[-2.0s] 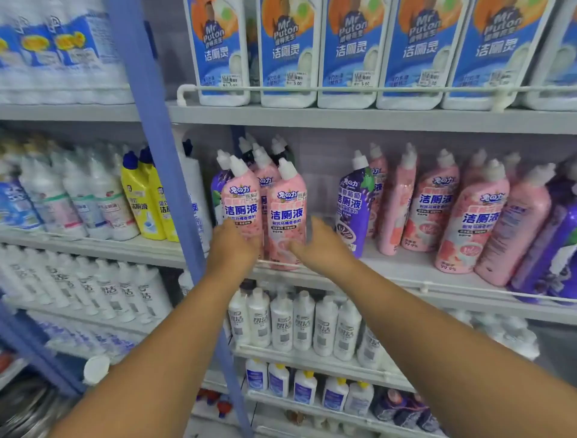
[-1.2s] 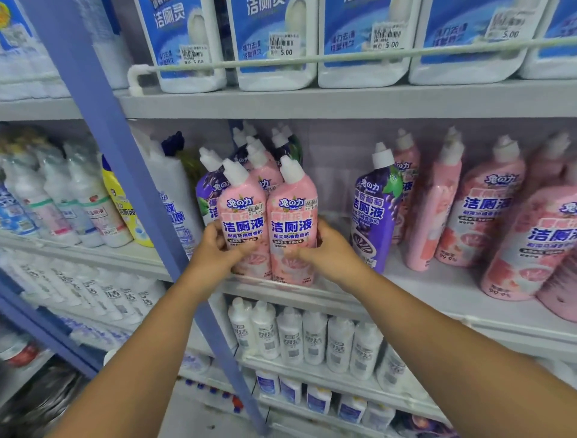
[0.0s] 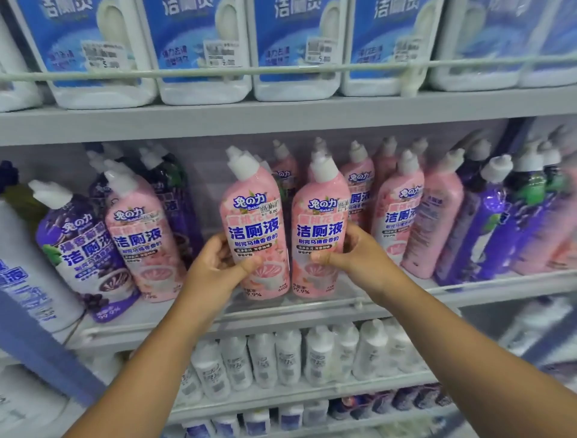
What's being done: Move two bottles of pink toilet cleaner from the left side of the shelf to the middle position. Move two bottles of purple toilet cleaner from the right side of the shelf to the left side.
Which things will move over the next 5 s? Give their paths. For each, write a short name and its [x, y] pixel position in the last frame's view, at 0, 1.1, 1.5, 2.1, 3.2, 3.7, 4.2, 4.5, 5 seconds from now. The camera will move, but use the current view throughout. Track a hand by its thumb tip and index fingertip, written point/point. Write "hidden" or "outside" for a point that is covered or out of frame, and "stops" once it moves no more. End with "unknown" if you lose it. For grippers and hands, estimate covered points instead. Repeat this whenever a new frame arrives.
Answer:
pink toilet cleaner bottle: [256, 230] [335, 237] [339, 237] [348, 236] stops
pink toilet cleaner bottle: [319, 230] [433, 224] [424, 227] [332, 239] stops
purple toilet cleaner bottle: [86, 256] [86, 256] [86, 256] [86, 256] [80, 251] [69, 247] [8, 230] stops
purple toilet cleaner bottle: [282, 200] [282, 200] [282, 200] [282, 200] [172, 250] [143, 260] [144, 261] [144, 260] [112, 267]
pink toilet cleaner bottle: [144, 239] [144, 239] [144, 239] [144, 239] [144, 239] [144, 239] [144, 239] [144, 202] [180, 238]
left hand: [259, 261]/[247, 236] [336, 266]/[327, 243] [330, 268]/[322, 247] [144, 294]/[112, 281] [105, 281]/[83, 265] [102, 280]/[83, 270] [76, 244]/[77, 229] [139, 265]/[121, 233] [109, 276]/[93, 248]
right hand: [312, 260]/[315, 231] [392, 264]/[392, 238] [386, 282]/[391, 264] [276, 297]/[287, 260] [174, 282]/[179, 253] [141, 294]/[145, 262] [169, 238]/[162, 222] [164, 247]/[154, 232] [204, 243]/[198, 230]

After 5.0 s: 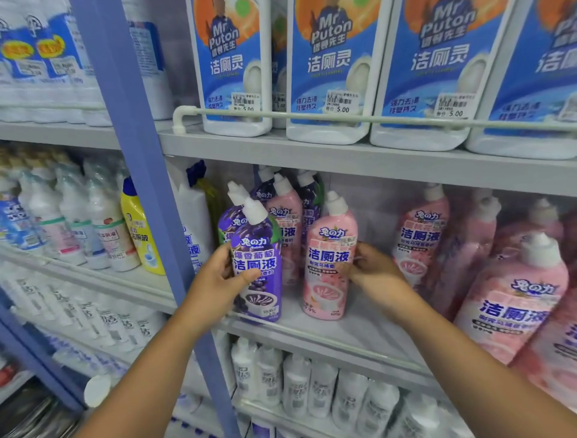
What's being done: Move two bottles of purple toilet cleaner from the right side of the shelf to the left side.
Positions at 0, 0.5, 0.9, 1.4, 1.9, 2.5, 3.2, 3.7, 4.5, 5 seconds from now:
purple toilet cleaner bottle: [233, 224] [233, 224] [233, 224] [233, 224] [233, 224] [233, 224] [233, 224] [234, 242] [259, 228] [261, 230]
purple toilet cleaner bottle: [256, 264] [248, 259] [248, 260] [247, 258] [247, 258] [266, 261] [302, 261] [304, 259] [303, 233] [300, 236]
pink toilet cleaner bottle: [329, 260] [389, 262] [383, 247] stops
pink toilet cleaner bottle: [287, 226] [287, 226] [287, 226] [284, 227] [295, 246] [395, 281] [400, 281] stops
left hand: [256, 273]/[252, 246] [245, 266]/[236, 236] [248, 278]/[224, 244] [279, 324]/[282, 294] [248, 307]/[235, 289] [277, 295]/[259, 276] [283, 281]/[274, 266] [260, 286]/[231, 270] [269, 264]/[250, 248] [279, 276]/[276, 268]
right hand: [335, 265]/[334, 252] [395, 272]/[391, 253] [387, 309]/[395, 289] [281, 270]/[291, 243] [295, 274]/[301, 259] [385, 309]/[391, 294] [310, 316]/[322, 297] [296, 296]/[308, 272] [295, 265]/[309, 244] [299, 298]/[312, 277]

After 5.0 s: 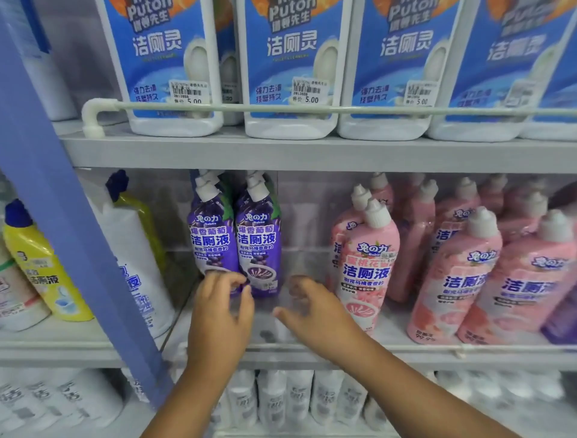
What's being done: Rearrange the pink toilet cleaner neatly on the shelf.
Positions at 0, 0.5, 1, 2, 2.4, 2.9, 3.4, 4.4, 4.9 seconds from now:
pink toilet cleaner bottle: [457, 280] [457, 280] [457, 280] [457, 280] [457, 280] [453, 279] [371, 278] [356, 272] [356, 272]
pink toilet cleaner bottle: [523, 284] [523, 284] [523, 284] [523, 284] [523, 284] [520, 283] [435, 280] [404, 270] [404, 270]
pink toilet cleaner bottle: [345, 233] [345, 233] [368, 223] [350, 224] [351, 199] stops
pink toilet cleaner bottle: [368, 268] [365, 270] [353, 270] [327, 257] [345, 253] [352, 215] stops
left hand: [247, 291]/[242, 283] [365, 298]/[353, 271] [356, 294]/[337, 266] [324, 281]/[314, 256] [345, 281]/[322, 261] [466, 312]/[447, 289] [381, 310]/[368, 282] [402, 347]/[377, 328] outside/[543, 326]
right hand: [274, 310]/[281, 284] [366, 311]/[377, 283] [376, 292]/[371, 270] [355, 273]/[356, 258] [399, 302]/[395, 286] [516, 319]/[527, 292] [428, 323]/[435, 290] [456, 337]/[449, 294] outside

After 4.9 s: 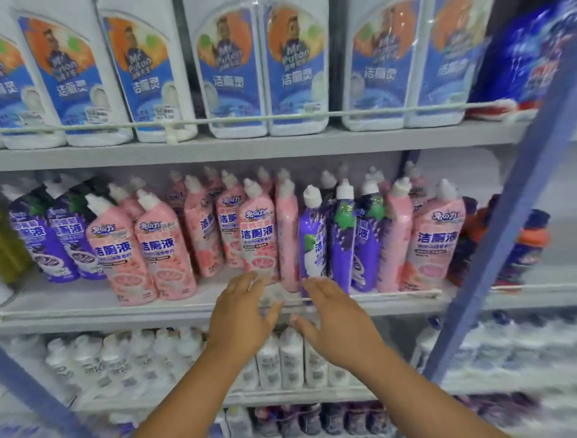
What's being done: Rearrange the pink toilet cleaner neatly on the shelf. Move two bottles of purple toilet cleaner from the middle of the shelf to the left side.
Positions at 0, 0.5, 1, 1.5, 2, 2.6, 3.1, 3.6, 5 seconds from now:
purple toilet cleaner bottle: [313, 239] [314, 238] [309, 241] [305, 236] [225, 262] outside outside [0, 246] outside
purple toilet cleaner bottle: [343, 237] [343, 235] [345, 238] [349, 232] [280, 251] [57, 290] [32, 257] [46, 247] [68, 239]
left hand: [277, 304]/[264, 283] [329, 269]/[304, 259] [318, 276]/[301, 262] [320, 265]/[300, 252] [239, 301]/[226, 279] outside outside [33, 279]/[31, 258] [35, 276]/[20, 251]
right hand: [295, 316]/[302, 277] [333, 268]/[354, 252] [340, 265]/[352, 254] [341, 259]/[351, 241] [287, 289]/[291, 259] [79, 325]/[81, 295] [47, 286]/[53, 258] [53, 267]/[59, 246] [68, 269]/[90, 242]

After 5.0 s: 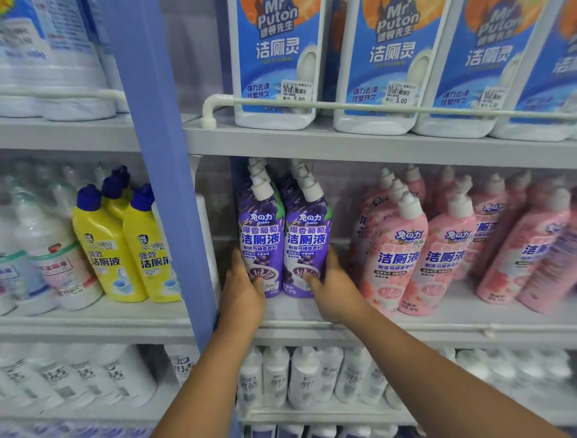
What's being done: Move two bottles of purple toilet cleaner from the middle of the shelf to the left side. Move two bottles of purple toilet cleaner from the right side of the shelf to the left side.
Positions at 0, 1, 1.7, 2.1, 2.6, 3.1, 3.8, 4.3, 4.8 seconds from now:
purple toilet cleaner bottle: [261, 239] [265, 191] stops
purple toilet cleaner bottle: [569, 239] [569, 239] [569, 239] [566, 236] outside outside [491, 323] [305, 272] [269, 250]
purple toilet cleaner bottle: outside outside outside outside outside outside [534, 306] [375, 270] [322, 251]
left hand: [260, 278]/[238, 247] outside/[542, 345] outside outside/[546, 261] outside outside [506, 377]/[496, 342] [311, 322]/[303, 294] [270, 286]/[265, 261]
right hand: [305, 273]/[317, 243] outside outside outside outside outside [563, 359]/[561, 325] [391, 310]/[391, 279] [329, 282]/[327, 255]

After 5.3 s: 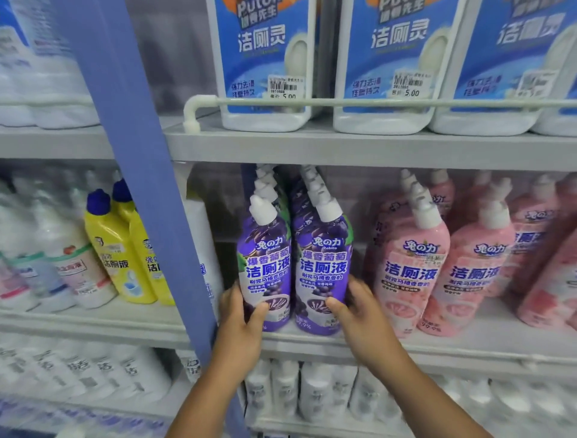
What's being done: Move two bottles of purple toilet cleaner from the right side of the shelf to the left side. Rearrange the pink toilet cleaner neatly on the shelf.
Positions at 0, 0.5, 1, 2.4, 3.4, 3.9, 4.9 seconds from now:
purple toilet cleaner bottle: [265, 266] [271, 263] [273, 283] stops
purple toilet cleaner bottle: [322, 269] [324, 267] [332, 277] stops
pink toilet cleaner bottle: [554, 284] [554, 284] [554, 284] [562, 262] [522, 271] [540, 273] [548, 267]
left hand: [260, 304]/[247, 277] [258, 304]/[232, 273] [281, 325]/[240, 289] outside/[565, 265] [563, 294]/[532, 259] [571, 298]/[566, 265] outside/[563, 275]
right hand: [327, 298]/[325, 274] [325, 296]/[343, 261] [333, 326]/[332, 294] outside outside outside outside

